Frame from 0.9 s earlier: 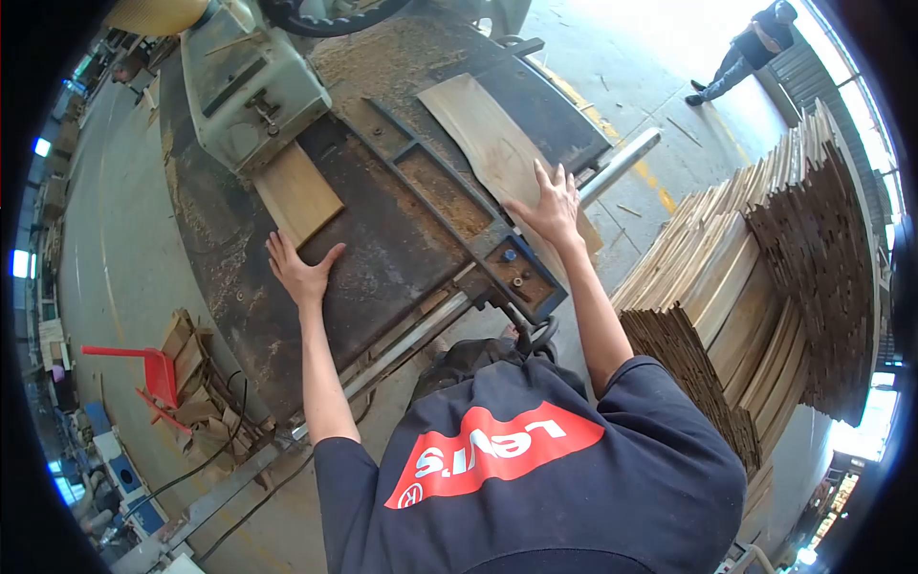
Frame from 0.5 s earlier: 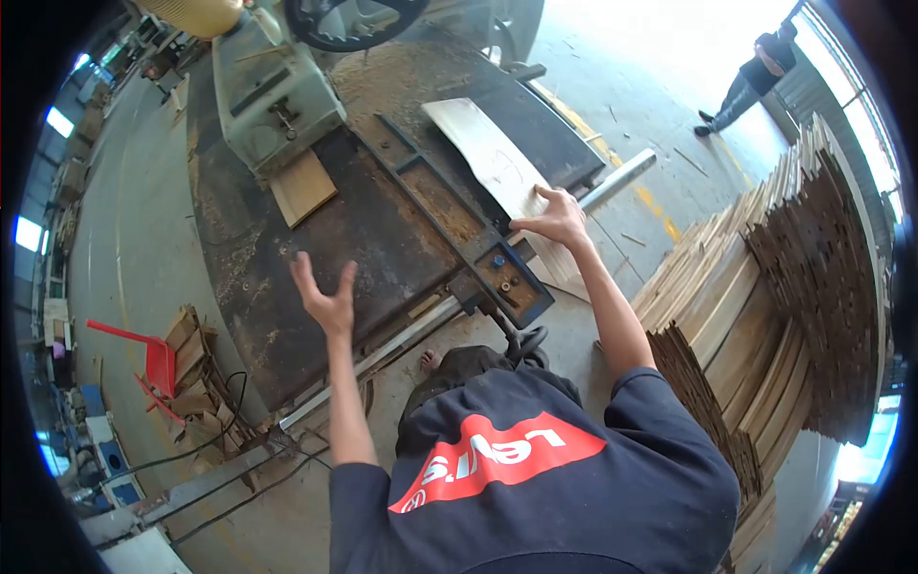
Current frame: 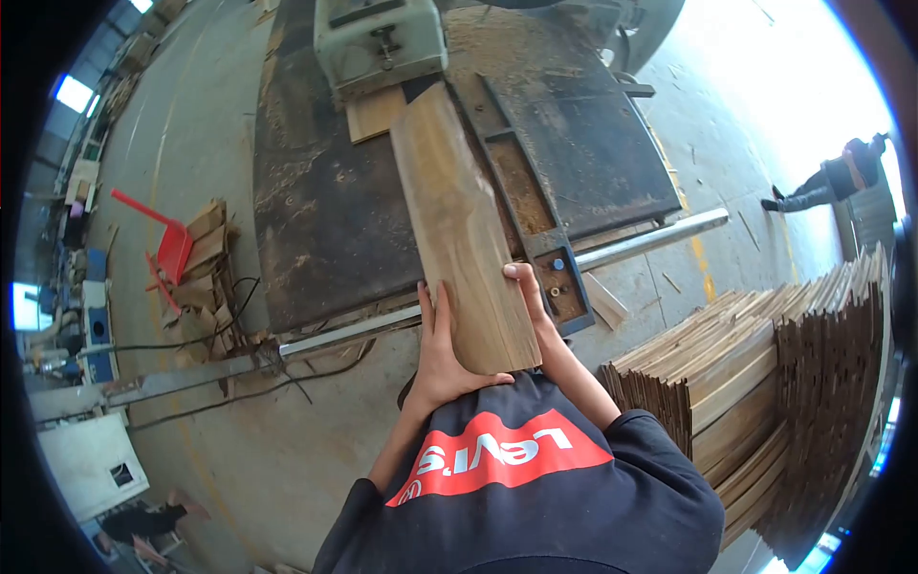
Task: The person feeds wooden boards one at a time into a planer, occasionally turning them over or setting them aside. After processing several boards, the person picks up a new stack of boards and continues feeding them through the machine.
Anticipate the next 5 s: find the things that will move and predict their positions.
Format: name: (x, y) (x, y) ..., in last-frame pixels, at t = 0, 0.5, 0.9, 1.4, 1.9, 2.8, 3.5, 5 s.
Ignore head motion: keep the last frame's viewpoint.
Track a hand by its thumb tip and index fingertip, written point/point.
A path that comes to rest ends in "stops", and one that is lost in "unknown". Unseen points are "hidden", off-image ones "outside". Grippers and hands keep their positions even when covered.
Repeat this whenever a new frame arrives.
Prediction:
wooden board with a wavy edge: (458, 230) (412, 244) (405, 236) (397, 231) (404, 240) (399, 221) (390, 190) (386, 158)
left hand: (509, 378)/(436, 282) (470, 367)/(396, 297) (452, 363)/(395, 299) (450, 361)/(394, 299) (446, 356)/(402, 302) (430, 314)/(417, 288) (421, 280)/(410, 253) (430, 252)/(389, 195)
right hand: (507, 265)/(466, 270) (453, 281)/(465, 251) (441, 303)/(450, 260) (442, 302)/(448, 261) (441, 330)/(449, 292) (433, 315)/(436, 290) (420, 271)/(422, 254) (412, 205)/(417, 180)

